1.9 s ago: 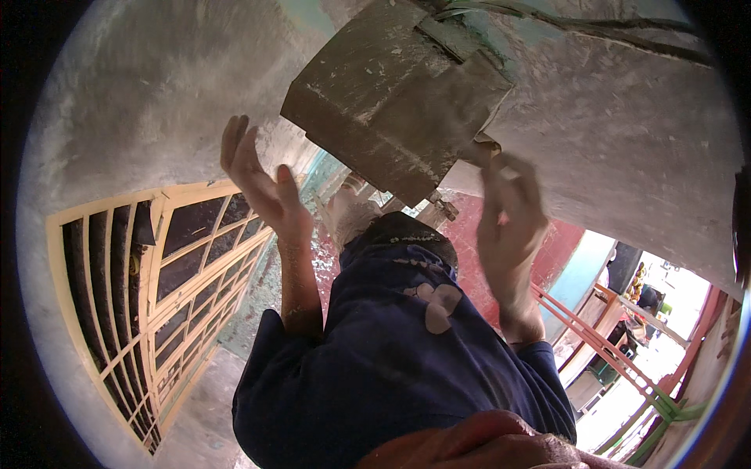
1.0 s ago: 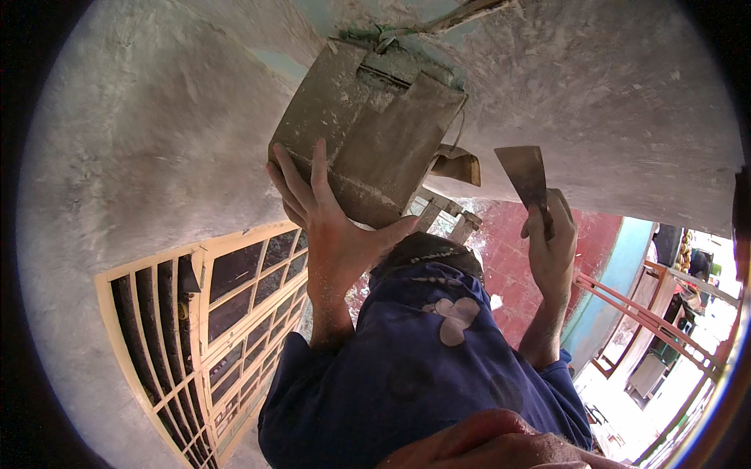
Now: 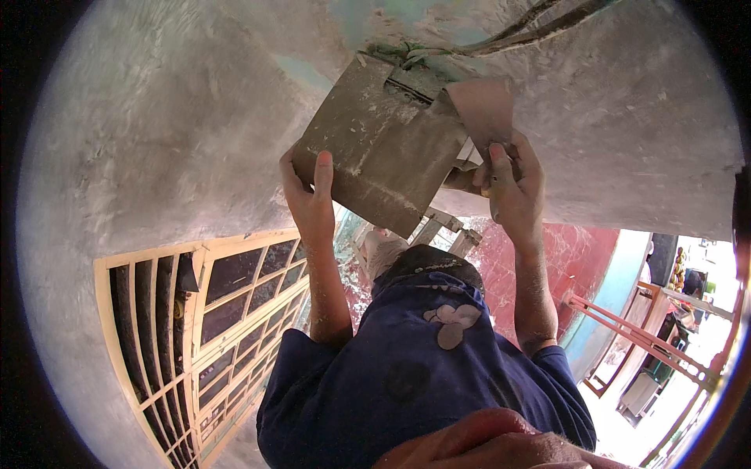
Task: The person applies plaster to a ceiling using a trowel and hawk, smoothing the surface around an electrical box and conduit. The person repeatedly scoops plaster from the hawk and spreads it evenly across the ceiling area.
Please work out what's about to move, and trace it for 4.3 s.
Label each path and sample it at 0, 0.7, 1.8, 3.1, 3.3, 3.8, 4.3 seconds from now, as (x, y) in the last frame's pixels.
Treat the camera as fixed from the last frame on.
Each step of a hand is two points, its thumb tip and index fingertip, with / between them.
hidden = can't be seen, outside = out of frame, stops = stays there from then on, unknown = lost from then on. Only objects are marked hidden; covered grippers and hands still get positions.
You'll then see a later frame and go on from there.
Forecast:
metal putty knife with wooden handle: (488, 127) (492, 129) (519, 104) (471, 90) (484, 94) (496, 95) (478, 93)
left hand: (322, 151)/(306, 144) (330, 155)/(304, 155) (412, 198)/(335, 127) (341, 149)/(309, 132) stops
right hand: (495, 147)/(488, 130) (498, 151)/(492, 135) (547, 125)/(535, 100) (499, 112)/(496, 93) (517, 119)/(514, 98) (522, 124)/(517, 103) (510, 120)/(493, 94)

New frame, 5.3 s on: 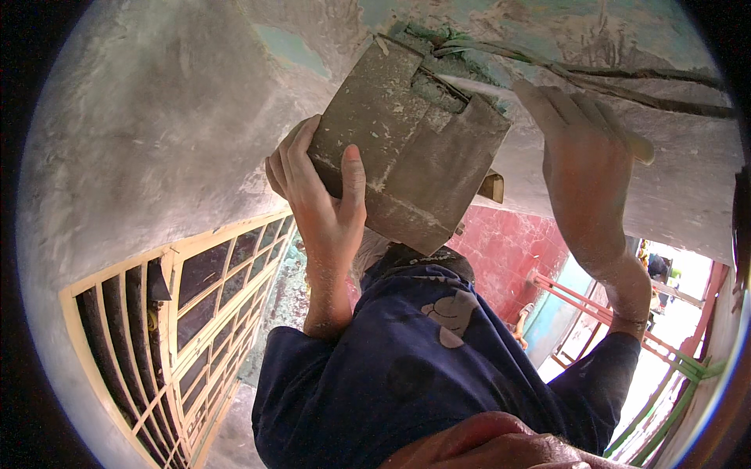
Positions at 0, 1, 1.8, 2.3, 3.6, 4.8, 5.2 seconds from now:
metal putty knife with wooden handle: (499, 93) (497, 85) (549, 126) (551, 129) (511, 99) (527, 113) (549, 163)
left hand: (358, 148)/(318, 119) (357, 149)/(317, 118) (360, 149)/(322, 117) (357, 148)/(320, 120) (347, 144)/(312, 118) (418, 145)/(404, 101) (464, 111)/(438, 80)
right hand: (555, 121)/(537, 86) (522, 116)/(522, 98) (588, 157)/(564, 121) (592, 154)/(569, 121) (532, 131)/(532, 109) (547, 144)/(549, 122) (562, 191)/(565, 178)

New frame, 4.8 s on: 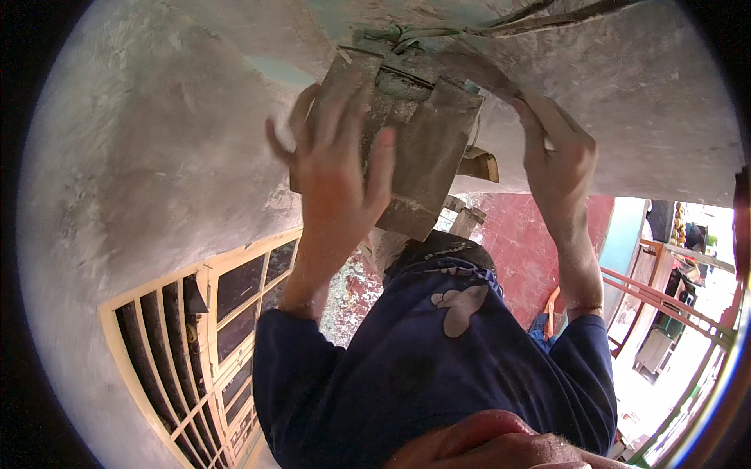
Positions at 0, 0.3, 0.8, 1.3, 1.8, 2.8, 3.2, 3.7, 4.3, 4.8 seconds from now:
metal putty knife with wooden handle: (493, 80) (537, 128) (526, 136) (525, 150) (524, 126) (507, 127) (478, 99) (503, 138) (498, 138) (480, 122)
left hand: (389, 132)/(369, 96) (431, 93)/(404, 70) (429, 81)/(398, 62) (432, 71)/(401, 61) (445, 75)/(408, 63) (485, 173)/(495, 152) (502, 241)/(514, 234) (528, 199)/(506, 155) (535, 186)/(499, 152) (520, 170)/(493, 135)
right hand: (522, 106)/(518, 83) (557, 154)/(557, 141) (544, 162)/(544, 148) (538, 174)/(540, 161) (543, 160)/(542, 141) (519, 158)/(517, 138) (507, 139)/(499, 121) (520, 180)/(512, 149) (524, 176)/(508, 159) (504, 160)/(490, 138)

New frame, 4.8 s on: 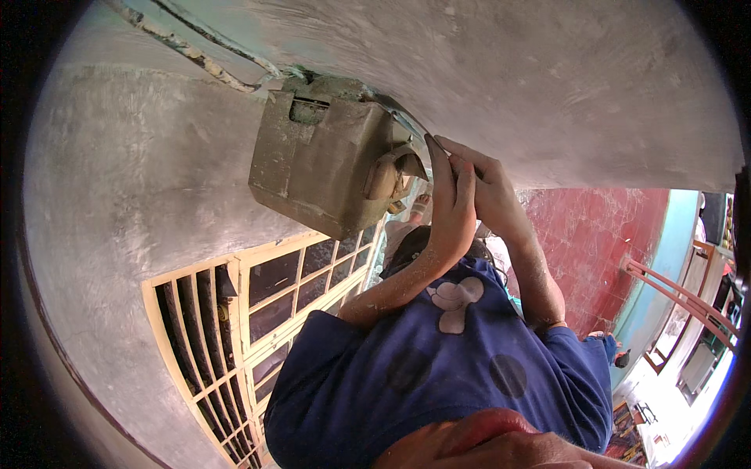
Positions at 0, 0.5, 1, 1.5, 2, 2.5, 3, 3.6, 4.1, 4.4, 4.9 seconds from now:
metal putty knife with wooden handle: (419, 125) (411, 121) (406, 113) (422, 129) (432, 140) (433, 149) (429, 145) (437, 154) stops
left hand: (469, 170)/(440, 136) (466, 175)/(455, 140) (464, 158)/(429, 128) (468, 170)/(444, 143) (464, 175)/(445, 155) (463, 172)/(440, 154) (458, 169)/(435, 151) (457, 167)/(439, 152) stops
right hand: (449, 161)/(438, 140) (447, 164)/(436, 139) (446, 150)/(432, 129) (453, 164)/(444, 145) (457, 173)/(449, 157) (455, 173)/(447, 156) (450, 169)/(442, 153) (452, 170)/(445, 157) stops

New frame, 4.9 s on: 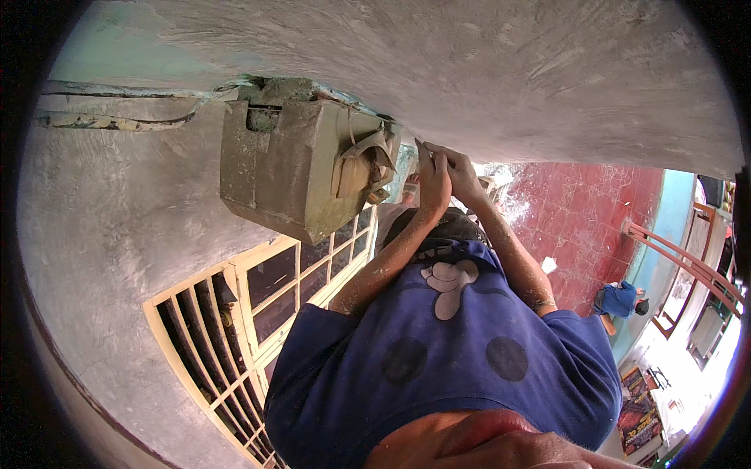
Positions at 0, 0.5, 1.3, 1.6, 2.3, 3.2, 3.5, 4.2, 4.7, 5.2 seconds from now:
metal putty knife with wooden handle: (414, 138) (407, 135) (395, 119) (395, 114) (402, 117) (421, 140) (415, 140) (423, 151) (420, 146) (440, 130)
left hand: (439, 152)/(418, 139) (438, 154)/(417, 138) (438, 160)/(410, 133) (430, 154)/(408, 128) (441, 158)/(423, 133) (436, 157)/(422, 140) (433, 156)/(421, 141) (431, 217)/(437, 201) (408, 260)/(422, 236) (239, 293)/(236, 272)
right hand: (434, 155)/(425, 146) (433, 156)/(425, 146) (431, 159)/(421, 142) (430, 156)/(420, 138) (438, 155)/(429, 139) (438, 161)/(433, 148) (433, 160)/(428, 150) (441, 175)/(433, 163) (435, 167)/(430, 161) (459, 164)/(448, 144)

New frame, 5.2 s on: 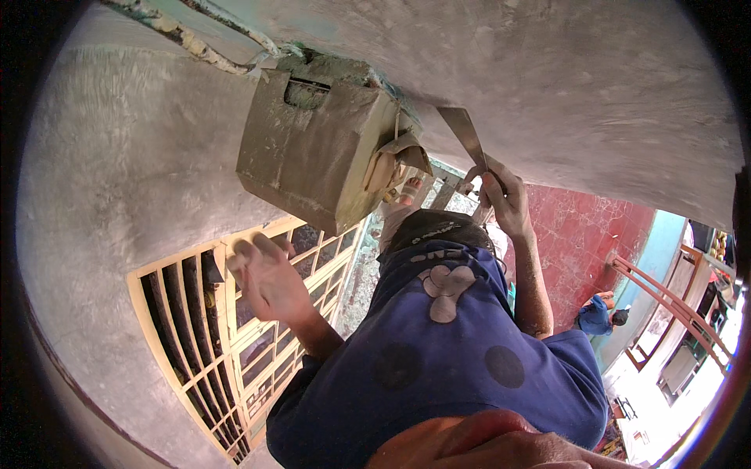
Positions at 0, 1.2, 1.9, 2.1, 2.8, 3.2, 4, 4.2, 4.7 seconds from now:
metal putty knife with wooden handle: (469, 141) (408, 84) (432, 74) (421, 90) (409, 88) (411, 79) (404, 78) (391, 83) (298, 74)
left hand: (247, 279)/(247, 255) (287, 176)/(243, 171) (356, 215)/(274, 137) (365, 217)/(291, 136) (353, 213)/(300, 157) (350, 213)/(300, 161) (292, 200)/(246, 174) (252, 179)/(237, 162) (272, 166)/(259, 156)
right hand: (483, 176)/(474, 155) (458, 123)/(445, 103) (478, 115)/(465, 95) (466, 125)/(451, 104) (451, 117)/(437, 93) (453, 107)/(439, 86) (446, 117)/(426, 92) (436, 120)/(416, 94) (332, 91)/(326, 75)

